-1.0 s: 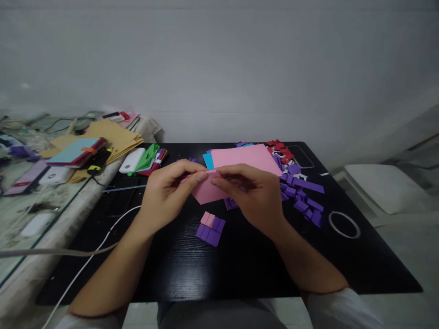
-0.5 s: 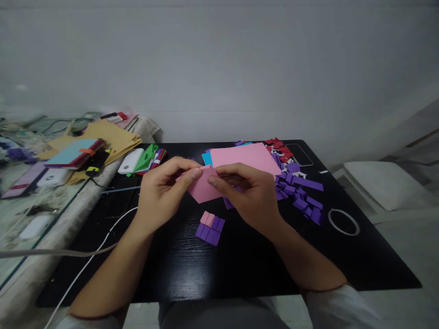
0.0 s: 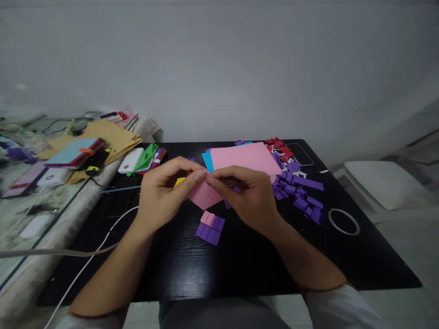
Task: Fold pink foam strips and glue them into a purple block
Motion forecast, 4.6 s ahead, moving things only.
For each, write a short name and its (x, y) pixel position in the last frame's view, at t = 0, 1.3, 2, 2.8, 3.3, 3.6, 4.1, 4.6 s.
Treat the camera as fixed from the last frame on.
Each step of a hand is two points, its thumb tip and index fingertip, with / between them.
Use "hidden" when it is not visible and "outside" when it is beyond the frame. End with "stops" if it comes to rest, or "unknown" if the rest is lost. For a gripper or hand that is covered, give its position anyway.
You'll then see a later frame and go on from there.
small pink foam strip: (204, 191) (207, 190) (212, 188) stops
right hand: (206, 180)/(206, 180) (210, 180)/(207, 183) (215, 173)/(214, 173) (217, 173)/(218, 173) (218, 175)/(216, 176) (217, 176)/(216, 178) (227, 175)/(229, 175) (216, 176)/(216, 181)

